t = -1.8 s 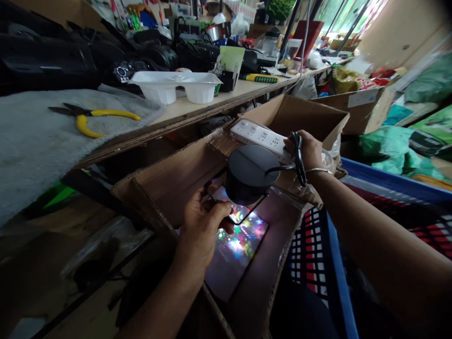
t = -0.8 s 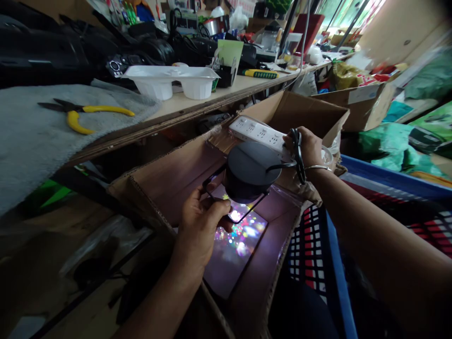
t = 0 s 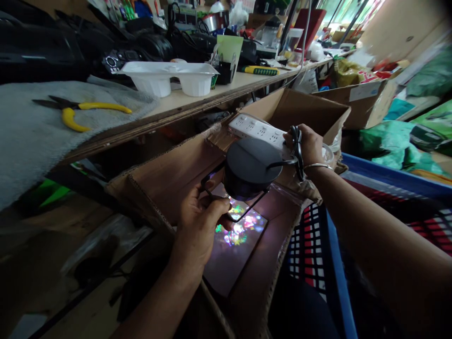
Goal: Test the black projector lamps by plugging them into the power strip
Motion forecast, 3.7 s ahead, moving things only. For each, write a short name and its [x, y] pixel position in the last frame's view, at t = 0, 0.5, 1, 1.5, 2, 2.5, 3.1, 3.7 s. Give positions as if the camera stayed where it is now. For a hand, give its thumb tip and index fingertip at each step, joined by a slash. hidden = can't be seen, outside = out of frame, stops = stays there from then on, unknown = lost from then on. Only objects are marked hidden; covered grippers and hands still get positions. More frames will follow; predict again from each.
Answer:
black projector lamp with cord: [251, 170] [252, 170] [252, 171] [254, 163] [256, 158] [255, 164] stops
left hand: [232, 199]/[218, 187] [231, 199]/[216, 185] [231, 199]/[216, 185] [231, 194]/[217, 181] [229, 185]/[217, 174] [230, 187]/[219, 176] stops

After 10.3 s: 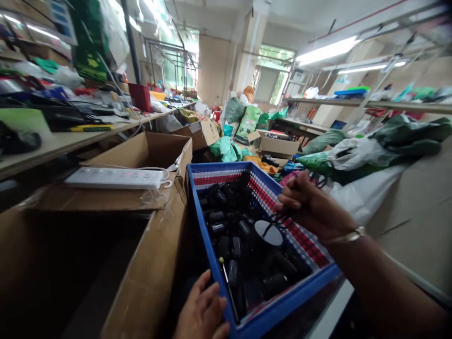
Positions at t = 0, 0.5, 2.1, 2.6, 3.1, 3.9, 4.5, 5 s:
black projector lamp with cord: [267, 241] [232, 290] [183, 263] [147, 239] [94, 233] [96, 225] [97, 217] [95, 203]
left hand: [206, 277]/[211, 275] [193, 269]/[223, 255] [163, 284]/[162, 263] [85, 277]/[94, 270] outside/[1, 284] [47, 250]/[48, 253] [54, 246]/[58, 242] [30, 234]/[44, 229]
right hand: [301, 172]/[292, 188] [423, 166]/[393, 199] [247, 233]/[245, 223] [175, 258]/[176, 232] [146, 225]/[153, 218] [137, 171]/[125, 169] [129, 172]/[126, 171] [126, 173]/[128, 172]

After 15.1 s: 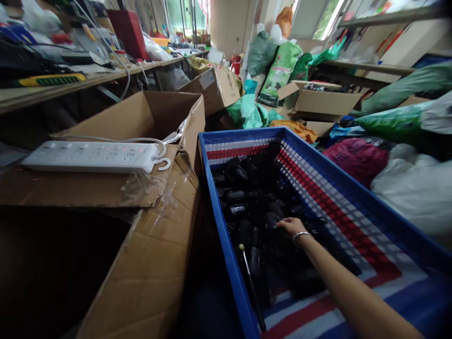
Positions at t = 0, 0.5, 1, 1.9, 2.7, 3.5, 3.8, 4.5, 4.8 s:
black projector lamp with cord: hidden outside outside hidden outside outside outside [45, 254] [32, 227]
right hand: [277, 223]/[279, 223] outside/[296, 319] outside/[231, 297] unknown

